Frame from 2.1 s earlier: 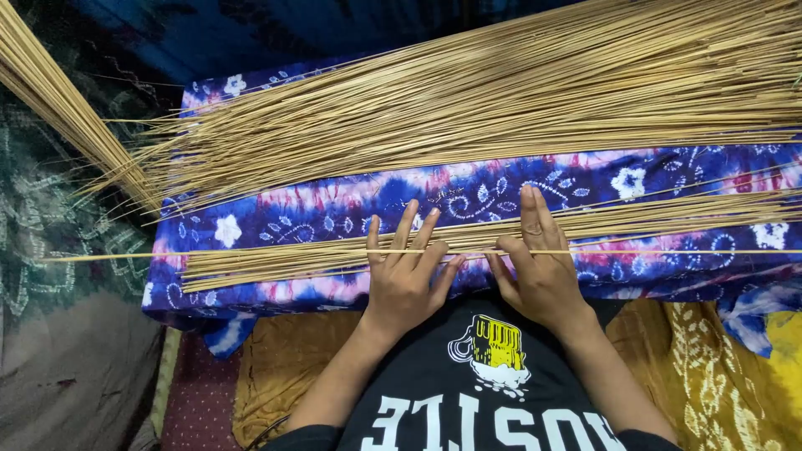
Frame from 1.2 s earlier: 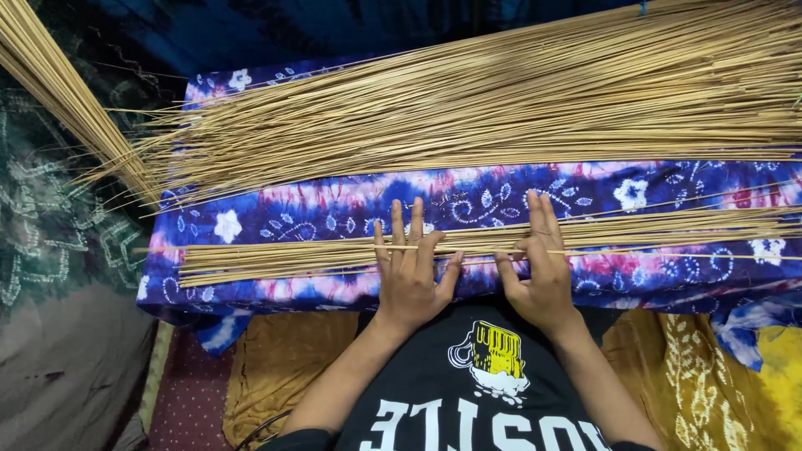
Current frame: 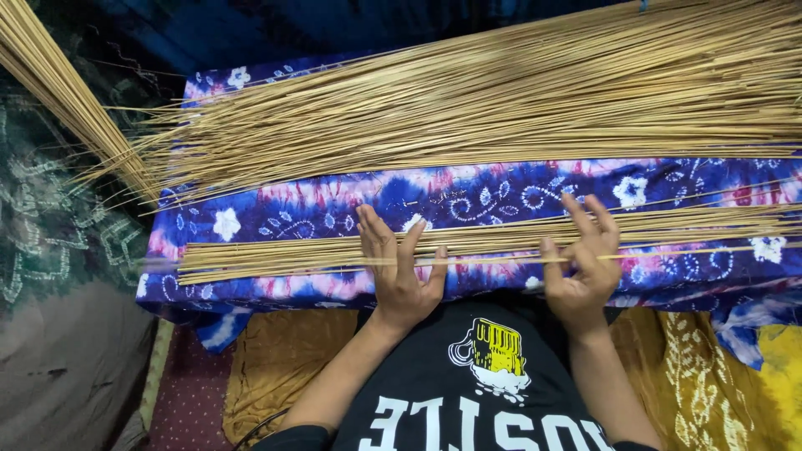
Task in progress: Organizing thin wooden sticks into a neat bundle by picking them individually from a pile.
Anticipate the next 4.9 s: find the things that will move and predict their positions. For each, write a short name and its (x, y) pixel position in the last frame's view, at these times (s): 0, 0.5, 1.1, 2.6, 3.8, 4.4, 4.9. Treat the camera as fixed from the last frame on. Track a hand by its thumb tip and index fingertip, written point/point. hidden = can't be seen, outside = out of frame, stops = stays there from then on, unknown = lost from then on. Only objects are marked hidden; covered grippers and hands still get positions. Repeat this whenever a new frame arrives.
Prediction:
thin wooden stick: (486, 261) (485, 261) (468, 229) (483, 252) (486, 248) stops
left hand: (443, 248)/(424, 223) (451, 251)/(440, 259) (439, 212)/(426, 219) (454, 243)/(449, 225) (446, 234)/(429, 211) (461, 245)/(454, 226) (450, 238)/(443, 226)
right hand: (542, 238)/(559, 269) (515, 244)/(530, 258) (502, 216)/(512, 184) (490, 239)/(486, 223) (513, 229)/(509, 219) (491, 236)/(487, 222) (506, 229)/(502, 213)

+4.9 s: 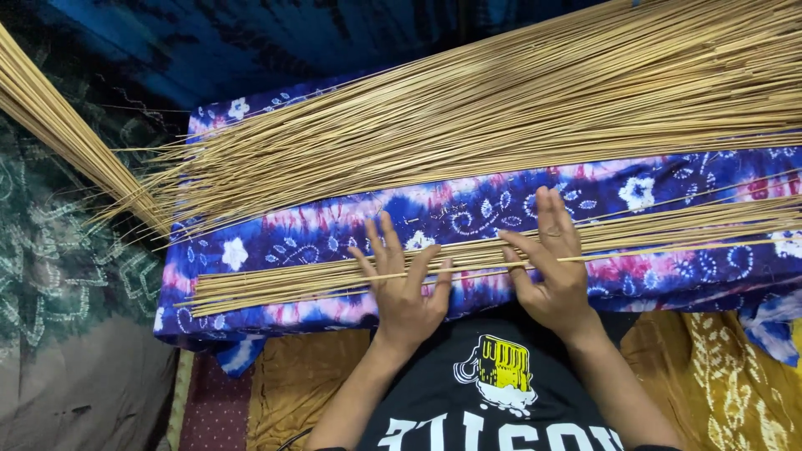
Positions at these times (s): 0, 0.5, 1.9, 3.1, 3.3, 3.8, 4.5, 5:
thin wooden stick: (489, 266) (489, 260) (484, 271) (486, 262) (485, 258) (478, 270) (495, 232) (484, 256)
left hand: (449, 261)/(441, 250) (434, 254)/(425, 249) (459, 283)/(423, 277) (417, 271)/(400, 268) (417, 268)/(395, 289) (444, 273)/(416, 293) (328, 250)/(316, 246) (396, 268)/(389, 256)
right hand: (505, 249)/(499, 233) (508, 242)/(519, 210) (494, 269)/(508, 264) (555, 254)/(557, 271) (544, 248)/(553, 268) (507, 262)/(522, 278) (616, 221)/(633, 232) (533, 262)/(552, 266)

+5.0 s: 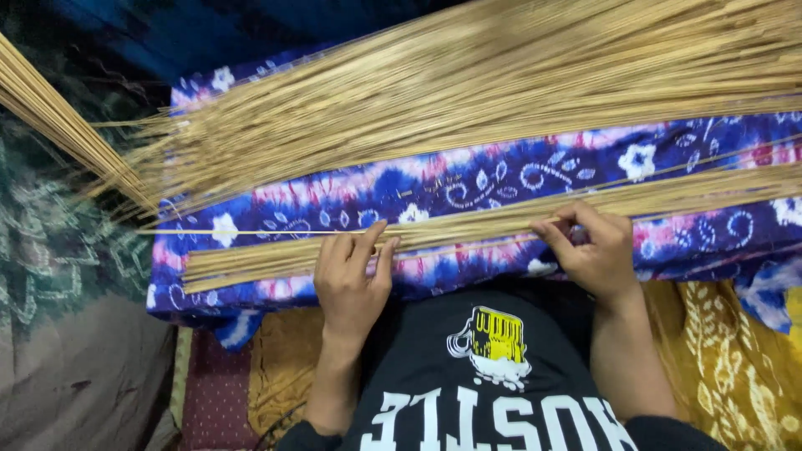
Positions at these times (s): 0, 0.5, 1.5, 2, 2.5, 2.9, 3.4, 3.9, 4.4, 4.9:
thin wooden stick: (482, 223) (464, 212) hidden hidden hidden hidden hidden hidden hidden hidden
thin wooden stick: hidden hidden hidden hidden hidden hidden hidden (463, 65) (476, 62) (482, 61)
left hand: (391, 237)/(384, 225) (365, 239)/(363, 226) (420, 243)/(403, 218) (437, 243)/(426, 196) (422, 104)/(412, 85) (403, 111)/(412, 109) (378, 101)/(392, 95) (373, 87)/(371, 90) (360, 98)/(362, 100) (330, 91)/(337, 64)
right hand: (533, 229)/(552, 233) (600, 199)/(597, 188) (509, 234)/(526, 200) (527, 199)/(537, 153) (500, 82)/(497, 47) (517, 75)/(508, 70) (551, 70)/(522, 49) (562, 54)/(534, 36) (593, 6)/(592, 5) outside

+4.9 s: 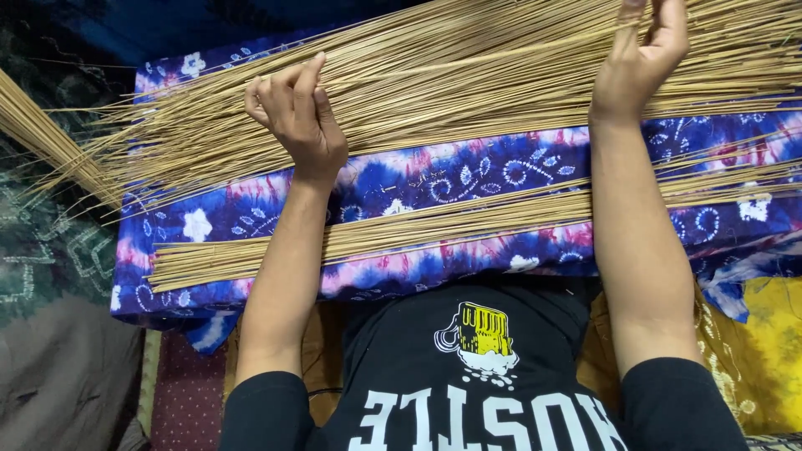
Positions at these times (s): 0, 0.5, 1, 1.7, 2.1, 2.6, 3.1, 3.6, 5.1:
thin wooden stick: (470, 60) (455, 249) (399, 327) (281, 167) (304, 213) (298, 96) (247, 109) hidden (544, 103)
left hand: (314, 86)/(322, 58) (300, 99)/(308, 77) (312, 105)/(327, 96) (254, 88)/(248, 64) (227, 88)/(174, 92) (229, 87)/(169, 87) (353, 114)/(330, 80) (371, 112)/(353, 84) (494, 199)/(491, 139)
right hand: outside (642, 5)/outside (546, 60)/outside (546, 51)/(538, 37) (569, 113)/(546, 52) (538, 79)/(540, 59) (519, 63)/(516, 59) (531, 43)/(533, 47) (535, 120)/(527, 110)

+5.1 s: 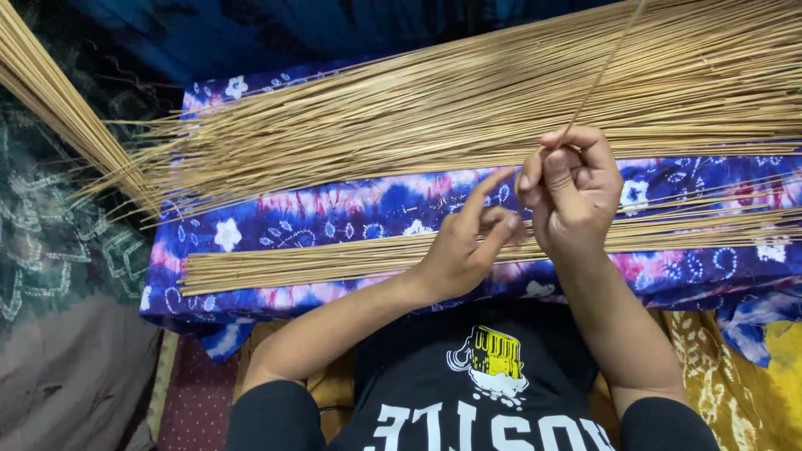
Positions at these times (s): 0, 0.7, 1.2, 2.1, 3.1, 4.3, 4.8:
thin wooden stick: (564, 135) (548, 192) (550, 196) (540, 177) (544, 187) (592, 217) (607, 259)
left hand: (513, 222)/(512, 166) (474, 240)/(476, 249) (404, 259)/(400, 276) (398, 244)/(391, 258) (416, 235)/(399, 254) (418, 247)/(409, 251) (424, 249)/(413, 253)
right hand: (555, 150)/(547, 141) (531, 186)/(564, 179) (634, 165)/(658, 176) (608, 191)/(621, 207) (665, 192)/(678, 207) (747, 191)/(725, 186) (698, 190)/(678, 187)

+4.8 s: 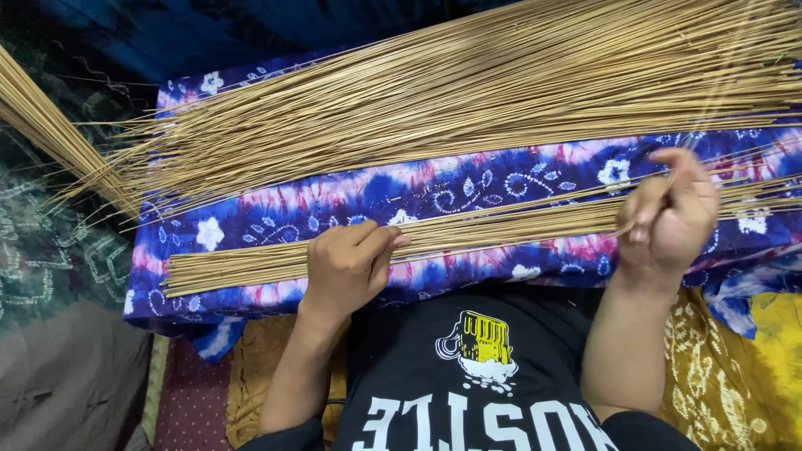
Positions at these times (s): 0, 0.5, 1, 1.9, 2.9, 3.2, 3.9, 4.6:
thin wooden stick: (589, 236) (582, 215) (573, 219) (564, 220) (514, 210) (509, 210) (508, 220) (493, 196)
left hand: (406, 235)/(396, 241) (398, 231)/(391, 239) (403, 232)/(396, 240) (395, 231)/(387, 243) (397, 216)/(388, 220) (396, 215)/(392, 220) (397, 218)/(396, 224) (390, 214)/(390, 218)
right hand: (678, 163)/(658, 160) (670, 156)/(653, 158) (645, 165)/(627, 174) (632, 156)/(608, 180) (562, 171)/(542, 182) (561, 171)/(542, 183) (554, 168)/(529, 178) (551, 165)/(530, 167)

